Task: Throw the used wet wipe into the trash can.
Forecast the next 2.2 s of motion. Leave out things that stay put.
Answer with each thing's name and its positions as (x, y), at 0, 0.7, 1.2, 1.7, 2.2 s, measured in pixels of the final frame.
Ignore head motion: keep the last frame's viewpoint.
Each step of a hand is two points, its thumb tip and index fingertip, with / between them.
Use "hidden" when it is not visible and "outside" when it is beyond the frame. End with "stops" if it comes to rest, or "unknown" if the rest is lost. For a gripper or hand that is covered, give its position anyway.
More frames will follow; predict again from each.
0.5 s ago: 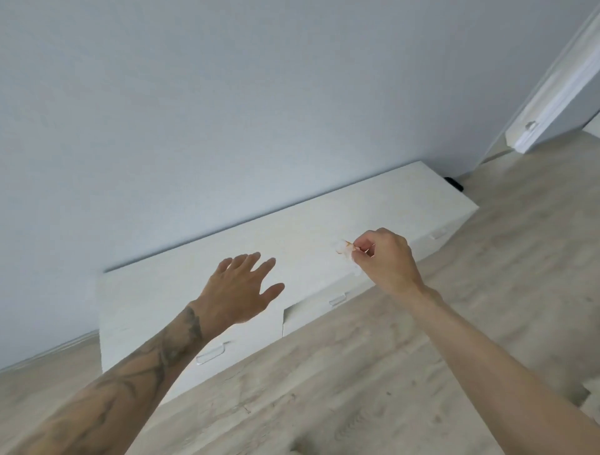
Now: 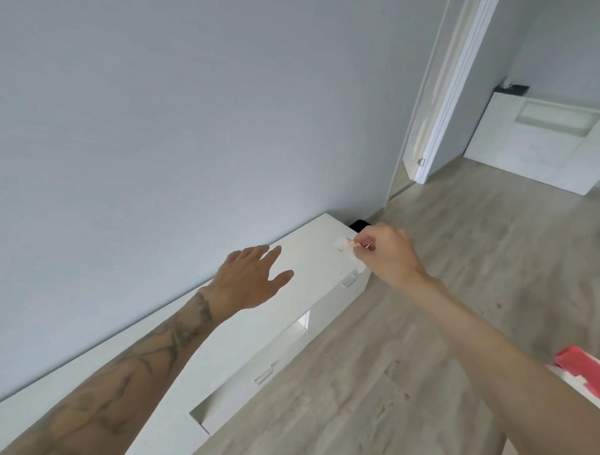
crumpled white wet wipe: (349, 250) (459, 148) (459, 122) (423, 129) (388, 170)
left hand: (289, 268)/(278, 241) (429, 148)/(417, 137) (436, 130)/(423, 125) (410, 136)/(398, 134) (378, 171)/(368, 170)
right hand: (351, 246)/(356, 250) (465, 145)/(461, 145) (464, 120)/(461, 119) (424, 126)/(423, 127) (388, 168)/(389, 169)

